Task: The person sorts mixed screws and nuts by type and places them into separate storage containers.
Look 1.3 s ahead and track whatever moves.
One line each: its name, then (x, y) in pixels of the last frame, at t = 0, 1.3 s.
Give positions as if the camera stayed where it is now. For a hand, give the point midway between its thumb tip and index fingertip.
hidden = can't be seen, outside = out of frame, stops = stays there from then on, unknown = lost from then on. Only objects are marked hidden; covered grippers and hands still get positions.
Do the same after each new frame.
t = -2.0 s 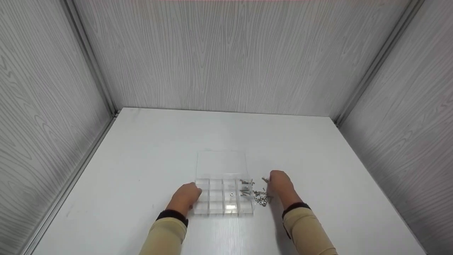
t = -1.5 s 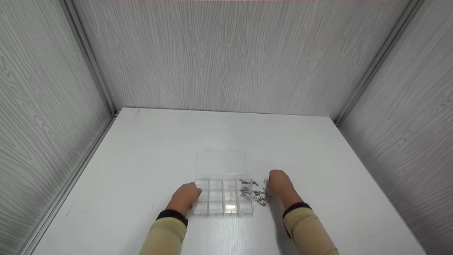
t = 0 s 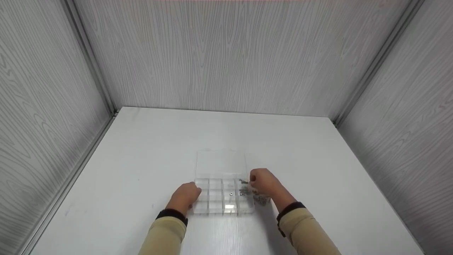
right hand: (249, 180) (259, 179)

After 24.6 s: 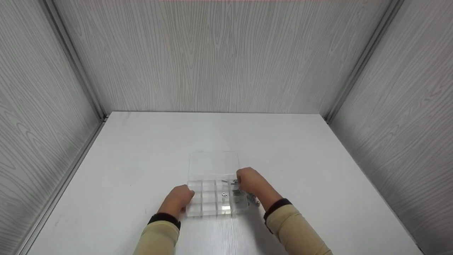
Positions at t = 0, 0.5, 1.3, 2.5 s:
small silver nut: (239, 183) (227, 187) (225, 192) (225, 192)
right hand: (238, 182) (228, 186) (239, 180) (251, 188)

